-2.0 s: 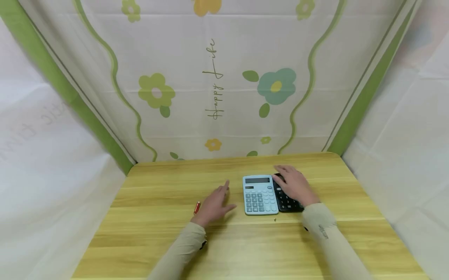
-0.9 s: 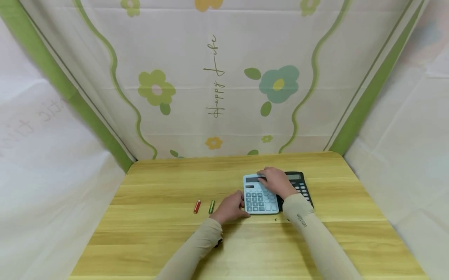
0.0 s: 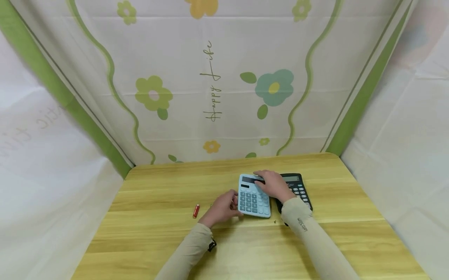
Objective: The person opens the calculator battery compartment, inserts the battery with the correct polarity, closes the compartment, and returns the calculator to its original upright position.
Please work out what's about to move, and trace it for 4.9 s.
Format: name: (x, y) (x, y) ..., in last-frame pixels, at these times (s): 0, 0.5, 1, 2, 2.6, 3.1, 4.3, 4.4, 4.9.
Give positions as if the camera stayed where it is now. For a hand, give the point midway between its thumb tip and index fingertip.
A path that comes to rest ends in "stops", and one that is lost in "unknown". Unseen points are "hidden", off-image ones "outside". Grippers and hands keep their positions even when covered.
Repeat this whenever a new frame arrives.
left hand: (241, 208) (244, 204) (245, 200) (246, 197) (247, 197) (247, 199) (250, 200) stops

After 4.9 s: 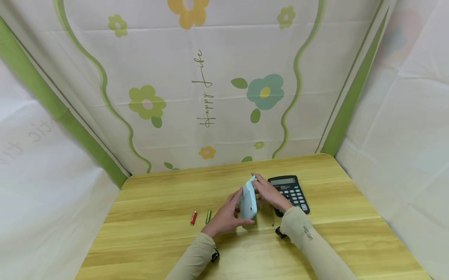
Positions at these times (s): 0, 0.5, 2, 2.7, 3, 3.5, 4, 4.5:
light blue calculator: (248, 200) (248, 201) (250, 204) (252, 205) (253, 205) (253, 205) (256, 204) (257, 204)
light blue battery cover: hidden hidden (244, 191) (246, 192) (248, 192) (248, 193) (251, 192) (253, 192)
right hand: (251, 178) (252, 177) (257, 185) (256, 191) (256, 193) (256, 193) (261, 192) (263, 192)

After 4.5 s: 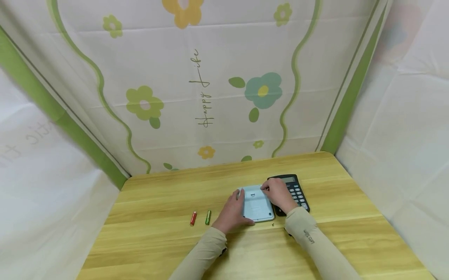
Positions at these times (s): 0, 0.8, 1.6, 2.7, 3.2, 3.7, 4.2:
right hand: (263, 191) (264, 190) (262, 192) (254, 195) stops

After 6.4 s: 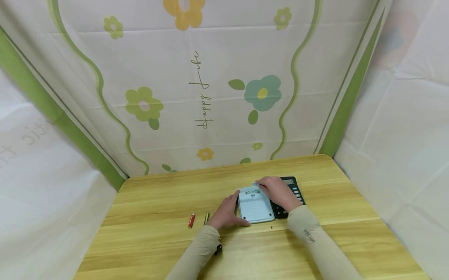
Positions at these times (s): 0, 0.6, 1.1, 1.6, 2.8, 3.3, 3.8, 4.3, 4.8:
light blue battery cover: (257, 186) (283, 178) (301, 179) (305, 186) (308, 192) stops
right hand: (258, 187) (286, 177) (304, 176) (307, 185) (312, 187) (277, 193) (266, 201) stops

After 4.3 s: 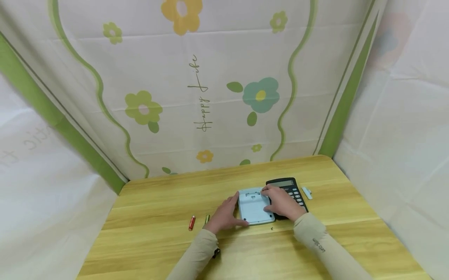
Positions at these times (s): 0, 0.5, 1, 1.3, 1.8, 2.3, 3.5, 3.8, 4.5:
green and yellow battery: (208, 219) (208, 219) (208, 219) (207, 220) (212, 211) (214, 200) (225, 199) (227, 197) (246, 194)
left hand: (243, 209) (220, 208) (210, 220) (211, 223) (215, 214) (217, 201) (225, 201) (225, 200) (247, 194)

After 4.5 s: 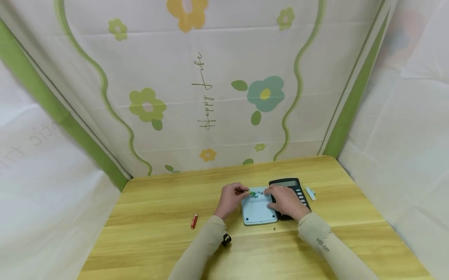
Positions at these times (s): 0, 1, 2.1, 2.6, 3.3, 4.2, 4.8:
left hand: (250, 194) (254, 196) (254, 199) (254, 200) (253, 201) (250, 206) (250, 206)
right hand: (267, 202) (267, 202) (267, 201) (266, 201) (266, 201) (267, 199) (310, 185)

